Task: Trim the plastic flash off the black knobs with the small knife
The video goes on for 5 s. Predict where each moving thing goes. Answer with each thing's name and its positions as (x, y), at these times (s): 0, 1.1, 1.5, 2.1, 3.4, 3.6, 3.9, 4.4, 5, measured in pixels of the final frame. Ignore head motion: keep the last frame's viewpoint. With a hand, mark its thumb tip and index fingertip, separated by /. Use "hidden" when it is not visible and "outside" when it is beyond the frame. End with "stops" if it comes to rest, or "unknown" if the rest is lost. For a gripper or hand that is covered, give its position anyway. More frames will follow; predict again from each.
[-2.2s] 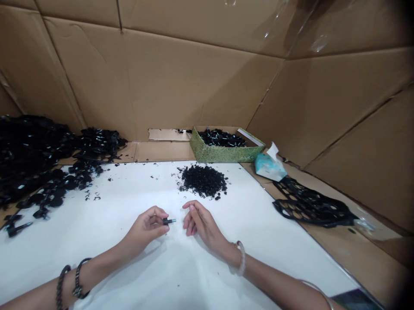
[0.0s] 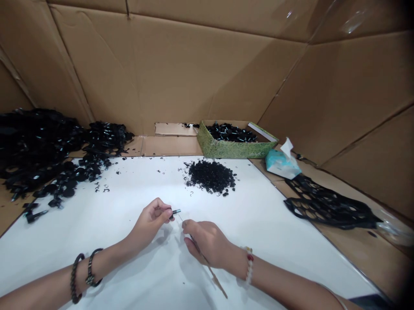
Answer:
small knife with wooden handle: (204, 261) (203, 261) (204, 261) (204, 269) (204, 269) (203, 267) (202, 265) stops
left hand: (173, 208)/(169, 212) (173, 210)/(168, 212) (175, 213)/(169, 214) (179, 224)/(168, 222) (176, 216)/(167, 218) (177, 216)/(167, 217) stops
right hand: (188, 239)/(184, 235) (187, 239)/(184, 235) (187, 239)/(185, 237) (186, 237)/(188, 243) stops

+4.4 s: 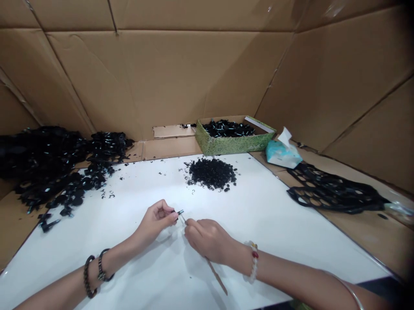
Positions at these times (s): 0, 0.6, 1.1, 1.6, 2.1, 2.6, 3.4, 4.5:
small knife with wooden handle: (207, 259) (208, 257) (207, 257) (208, 256) (206, 230) (201, 234) (204, 229) (207, 205)
black knob with metal stud: (177, 213) (177, 214) (176, 214) (178, 217) (178, 221) (180, 222) (182, 223) (181, 217)
left hand: (178, 213)/(169, 215) (179, 213)/(170, 213) (179, 215)/(170, 211) (180, 219)/(170, 214) (182, 223)/(173, 217) (183, 227)/(174, 219) (183, 227)/(187, 222) (183, 218)/(180, 218)
right hand: (190, 231)/(194, 239) (189, 231)/(192, 238) (189, 231)/(191, 236) (188, 231)/(190, 236) (195, 216)/(187, 211) (185, 225)/(185, 223) (187, 218)/(192, 226) (197, 202)/(197, 210)

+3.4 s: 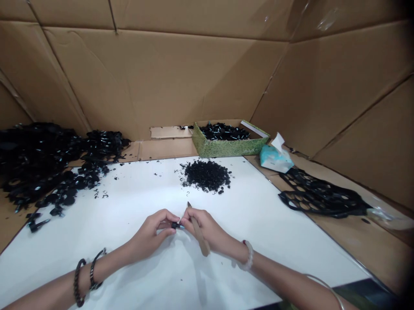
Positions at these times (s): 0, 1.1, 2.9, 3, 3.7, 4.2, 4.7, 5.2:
small knife with wooden handle: (197, 231) (201, 207) (286, 170) (290, 169) (185, 229) (195, 207) (221, 211) (227, 193)
black knob with metal stud: (175, 225) (174, 219) (170, 214) (170, 214) (173, 216) (176, 222) (167, 205) (176, 226)
left hand: (176, 228)/(180, 223) (177, 219)/(174, 219) (171, 214)/(169, 215) (172, 214)/(169, 215) (171, 212)/(171, 210) (177, 223)/(175, 212) (166, 204)/(166, 203) (177, 229)/(179, 222)
right hand: (181, 219)/(186, 227) (191, 204)/(191, 212) (259, 164)/(267, 164) (258, 163)/(267, 164) (169, 225)/(180, 222) (181, 204)/(194, 220) (190, 199)/(204, 216) (200, 188)/(214, 203)

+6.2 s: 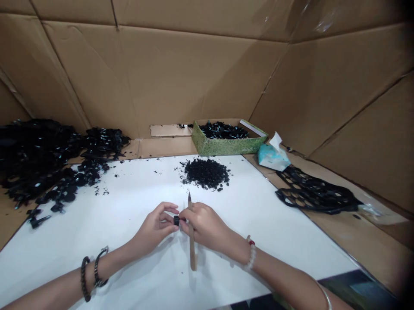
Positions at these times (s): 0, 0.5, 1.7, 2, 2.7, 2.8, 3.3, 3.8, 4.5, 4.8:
small knife with wooden handle: (191, 232) (188, 231) (209, 203) (216, 179) (196, 191) (179, 186) (185, 212) (205, 196) (206, 225) (199, 227)
left hand: (177, 226)/(176, 210) (179, 230)/(176, 203) (169, 227)/(171, 215) (171, 216)/(171, 207) (333, 252)/(337, 198) (337, 294)/(365, 264) (179, 280)/(191, 255) (61, 206)/(52, 213) (180, 207)/(170, 219) (183, 210)/(176, 209)
right hand: (182, 220)/(182, 221) (183, 221)/(180, 224) (194, 189)/(195, 192) (214, 172)/(211, 168) (193, 178)/(189, 178) (174, 179)/(172, 181) (182, 203)/(181, 207) (203, 194)/(199, 195) (193, 215)/(192, 210) (187, 218)/(184, 211)

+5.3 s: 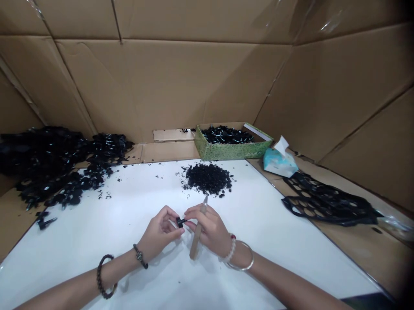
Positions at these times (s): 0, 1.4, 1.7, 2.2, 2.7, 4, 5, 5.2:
small knife with wooden handle: (198, 230) (191, 234) (192, 235) (193, 234) (197, 225) (212, 240) (210, 250) (211, 253)
right hand: (188, 221)/(186, 220) (195, 225)/(188, 232) (194, 225)/(188, 233) (192, 225)/(188, 232) (191, 225)/(185, 229) (205, 232)/(192, 223) (197, 235)/(193, 240) (196, 236)/(193, 241)

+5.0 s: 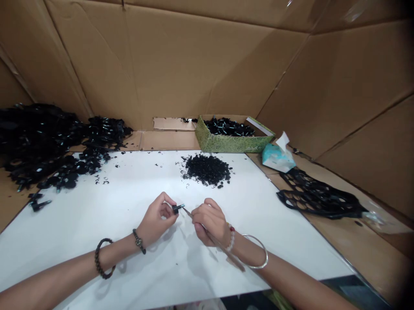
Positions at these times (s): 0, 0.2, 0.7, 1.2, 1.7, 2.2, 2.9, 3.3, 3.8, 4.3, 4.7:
small knife with wooden handle: (211, 236) (212, 238) (212, 243) (204, 225) (207, 226) (214, 201) (212, 227) (221, 256) stops
black knob with metal stud: (177, 208) (177, 209) (181, 216) (181, 221) (185, 227) (183, 220) (181, 215) stops
left hand: (179, 214)/(174, 207) (177, 214)/(174, 209) (179, 219)/(177, 227) (180, 222)/(179, 226) (184, 230)/(180, 237) (183, 224)/(179, 221) (176, 215)/(175, 220) (178, 218)/(176, 220) (179, 219)/(175, 221) (180, 220)/(176, 222) (178, 219)/(178, 220)
right hand: (198, 222)/(194, 226) (197, 222)/(194, 227) (195, 223)/(191, 227) (190, 219)/(186, 214) (190, 225)/(191, 228) (197, 192)/(200, 204) (205, 217)/(198, 221) (204, 237)/(204, 244) (203, 236)/(203, 243) stops

